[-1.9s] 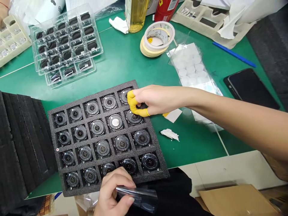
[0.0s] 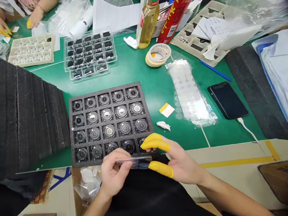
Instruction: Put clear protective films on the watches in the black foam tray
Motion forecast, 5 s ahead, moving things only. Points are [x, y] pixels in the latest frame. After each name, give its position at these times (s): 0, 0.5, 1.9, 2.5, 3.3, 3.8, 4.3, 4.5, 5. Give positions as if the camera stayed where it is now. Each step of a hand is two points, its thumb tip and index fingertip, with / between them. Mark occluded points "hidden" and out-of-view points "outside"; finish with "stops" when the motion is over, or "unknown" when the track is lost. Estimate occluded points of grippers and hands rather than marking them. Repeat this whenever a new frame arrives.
clear plastic backing sheet: [136, 162] [132, 172] [134, 152] [139, 147] [137, 142] stops
round clear protective film: hidden hidden hidden [135, 87] [133, 94] stops
left hand: [131, 162]/[132, 163] [123, 170]/[125, 169] [123, 139]/[120, 139] [131, 140]/[132, 137] [136, 146]/[137, 139] stops
right hand: [146, 164]/[144, 152] [135, 173]/[138, 172] [157, 134]/[156, 140] [137, 88]/[139, 91] [133, 89]/[137, 91] stops

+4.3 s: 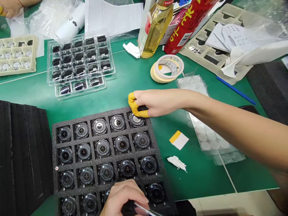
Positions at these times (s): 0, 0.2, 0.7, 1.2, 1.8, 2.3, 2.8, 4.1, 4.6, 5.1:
clear plastic backing sheet: [147, 211] [146, 211] [147, 211] [147, 212] [149, 213] outside outside outside outside outside
round clear protective film: hidden hidden hidden hidden hidden hidden hidden outside [128, 152] [120, 148]
left hand: outside/[148, 204] outside/[148, 205] outside/[147, 203] outside/[147, 203] outside/[148, 205] outside/[146, 212] outside outside outside outside
right hand: [137, 114]/[142, 118] [137, 114]/[142, 118] [137, 114]/[141, 118] [137, 114]/[141, 118] [138, 111]/[142, 113] [167, 148]/[161, 148] outside outside [132, 151]/[135, 154] [126, 144]/[128, 148]

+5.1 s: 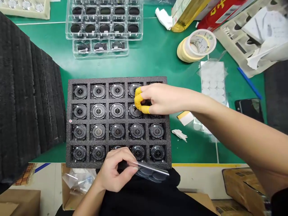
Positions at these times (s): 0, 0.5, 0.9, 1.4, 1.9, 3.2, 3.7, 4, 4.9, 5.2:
clear plastic backing sheet: [149, 172] [150, 172] [151, 173] [151, 173] [150, 174] [140, 168] [139, 171] [141, 171] [134, 166] [142, 169]
left hand: [137, 168]/[137, 168] [138, 169]/[139, 167] [139, 170]/[139, 167] [139, 170]/[139, 167] [139, 170]/[139, 168] [136, 172]/[132, 160] [134, 165]/[131, 168] [132, 166]/[130, 171] [126, 156]/[122, 158] [133, 166]/[132, 163]
right hand: [142, 108]/[144, 110] [140, 108]/[143, 110] [140, 107]/[144, 110] [140, 107]/[144, 110] [140, 107]/[144, 110] [142, 177]/[146, 171] [143, 170]/[143, 165] [152, 158]/[153, 163] unknown

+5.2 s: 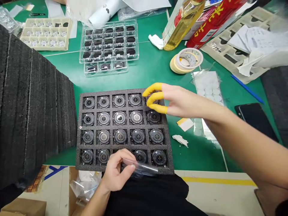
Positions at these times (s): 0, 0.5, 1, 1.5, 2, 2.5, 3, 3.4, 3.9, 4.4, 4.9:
clear plastic backing sheet: [142, 169] [142, 171] [141, 169] [140, 166] [134, 162] [133, 163] stops
round clear protective film: [145, 102] [135, 99] stops
right hand: [149, 108]/[149, 110] [135, 97]/[139, 97] [136, 97]/[139, 100] [136, 96]/[139, 99] stops

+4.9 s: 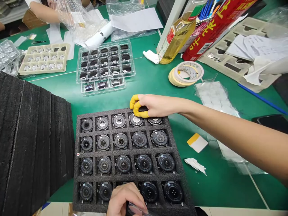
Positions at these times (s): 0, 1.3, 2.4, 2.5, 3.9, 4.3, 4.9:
clear plastic backing sheet: [140, 211] [141, 212] outside outside outside outside outside
round clear protective film: hidden hidden hidden hidden outside [137, 205] [119, 137]
left hand: outside/[143, 208] outside/[144, 208] outside outside outside outside outside/[132, 215]
right hand: [136, 116]/[141, 118] [139, 113]/[137, 114] outside outside outside [148, 197]/[145, 209] [127, 136]/[130, 139]

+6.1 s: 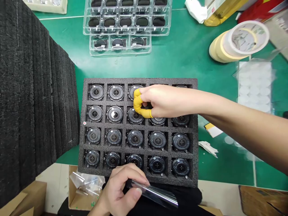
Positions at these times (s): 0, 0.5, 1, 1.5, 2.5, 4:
clear plastic backing sheet: [156, 194] [156, 195] [156, 195] [156, 196] [158, 199] [156, 188]
left hand: [141, 194]/[147, 184] [141, 194]/[147, 184] [140, 194]/[146, 184] [140, 193]/[146, 183] [140, 188]/[144, 189] [142, 181]/[142, 184]
right hand: [142, 112]/[146, 115] [141, 111]/[145, 114] [140, 111]/[145, 114] [140, 111]/[145, 114] [174, 163]/[169, 162] [160, 117]/[164, 119]

